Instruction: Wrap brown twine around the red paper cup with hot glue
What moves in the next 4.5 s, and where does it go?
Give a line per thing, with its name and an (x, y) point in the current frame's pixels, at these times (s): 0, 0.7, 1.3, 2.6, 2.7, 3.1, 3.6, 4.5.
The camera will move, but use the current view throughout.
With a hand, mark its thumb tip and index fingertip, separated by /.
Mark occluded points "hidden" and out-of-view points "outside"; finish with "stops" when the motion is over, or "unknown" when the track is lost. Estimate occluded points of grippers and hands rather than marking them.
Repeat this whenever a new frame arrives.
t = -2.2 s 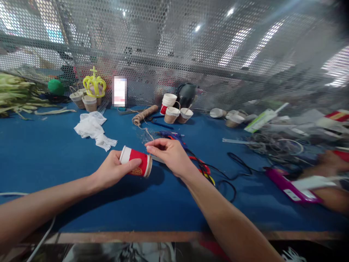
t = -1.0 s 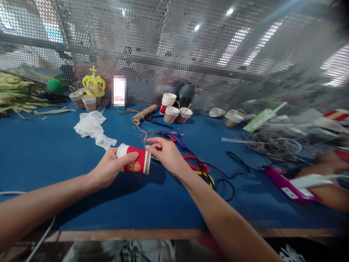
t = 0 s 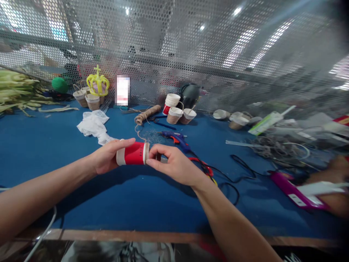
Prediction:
red paper cup: (134, 154) (140, 165) (134, 165) (133, 158) (133, 159) (135, 158) stops
brown twine strand: (147, 146) (144, 143) (130, 142) (126, 139) (126, 140) (130, 138) (129, 138) (132, 140)
blue hot glue gun: (178, 138) (178, 138) (178, 138) (178, 138) (178, 138) (176, 136) (180, 133) (176, 159)
left hand: (176, 141)/(180, 150) (184, 165)/(175, 174) (179, 152)/(171, 165) (174, 148)/(169, 159) (174, 149)/(170, 161) (176, 150)/(172, 162) (173, 149)/(164, 158) (174, 147)/(169, 157)
right hand: (186, 163)/(187, 165) (185, 149)/(180, 147) (175, 146)/(165, 149) (201, 137)/(202, 141) (193, 147)/(193, 146) (219, 141)/(221, 143) (209, 143)/(211, 146) (204, 167)/(215, 178)

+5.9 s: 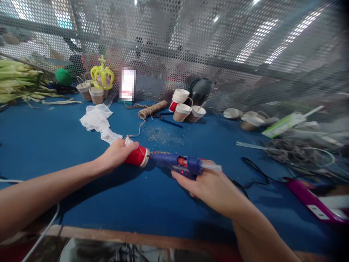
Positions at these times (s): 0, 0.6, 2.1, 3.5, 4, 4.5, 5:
right hand: (214, 171)/(218, 183) (214, 173)/(224, 184) (214, 170)/(221, 182) (211, 167)/(225, 182) (210, 167)/(223, 181) (214, 169)/(223, 182) (214, 170)/(223, 184)

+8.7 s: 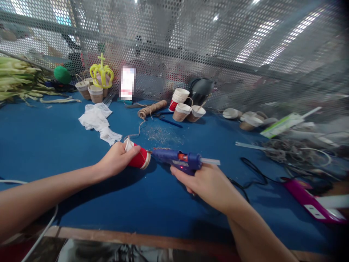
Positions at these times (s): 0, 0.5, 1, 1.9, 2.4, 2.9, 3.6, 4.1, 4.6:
brown twine strand: (132, 135) (131, 135) (131, 135) (132, 135) (127, 129) (125, 128) (146, 140) (157, 144) (158, 144)
blue hot glue gun: (179, 159) (178, 159) (181, 163) (182, 163) (197, 129) (178, 131) (182, 133) stops
left hand: (179, 150)/(170, 163) (178, 150)/(169, 162) (178, 149)/(168, 161) (179, 148)/(168, 160) (178, 151)/(172, 167) (178, 152)/(174, 167) (183, 146)/(176, 170) (185, 146)/(178, 169) (187, 149)/(178, 170)
right hand: (211, 169)/(225, 184) (210, 168)/(224, 183) (215, 172)/(223, 187) (214, 173)/(226, 187) (229, 138)/(231, 144) (214, 133)/(223, 142) (191, 154)/(193, 154) (200, 150)/(197, 148) (199, 152)/(196, 150)

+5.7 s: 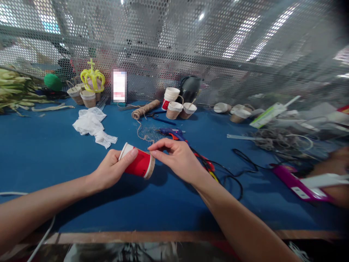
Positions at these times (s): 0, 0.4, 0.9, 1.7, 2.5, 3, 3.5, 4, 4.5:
red paper cup: (137, 162) (137, 161) (133, 154) (136, 155) (137, 162) (133, 161) (128, 153) stops
brown twine strand: (149, 146) (150, 146) (146, 144) (145, 141) (136, 145) (131, 142) stops
blue hot glue gun: (173, 134) (173, 134) (173, 134) (173, 134) (173, 134) (173, 134) (172, 134) (176, 142) (169, 158)
left hand: (177, 153)/(176, 173) (176, 151)/(179, 170) (170, 140)/(179, 156) (175, 158)/(183, 166) (181, 156)/(181, 161) (179, 156)/(174, 162) (176, 152)/(168, 159) (176, 150)/(163, 158) (175, 147)/(168, 157)
right hand: (190, 154)/(187, 153) (190, 151)/(187, 151) (190, 150)/(190, 155) (189, 151)/(192, 156) (187, 155)/(177, 153) (194, 143)/(190, 145) (213, 142)/(218, 141) (207, 153)/(207, 155) (201, 167)/(216, 182)

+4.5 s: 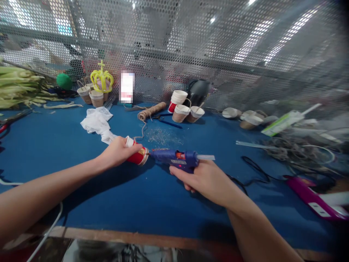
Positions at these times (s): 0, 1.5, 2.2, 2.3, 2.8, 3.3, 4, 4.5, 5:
blue hot glue gun: (177, 158) (174, 166) (177, 164) (176, 164) (176, 165) stops
right hand: (207, 169)/(223, 186) (208, 174)/(219, 190) (210, 173)/(220, 188) (209, 173)/(220, 188) (208, 174)/(218, 188) (209, 175)/(218, 189) (209, 175)/(221, 190) (208, 176)/(220, 193) (209, 175)/(221, 189)

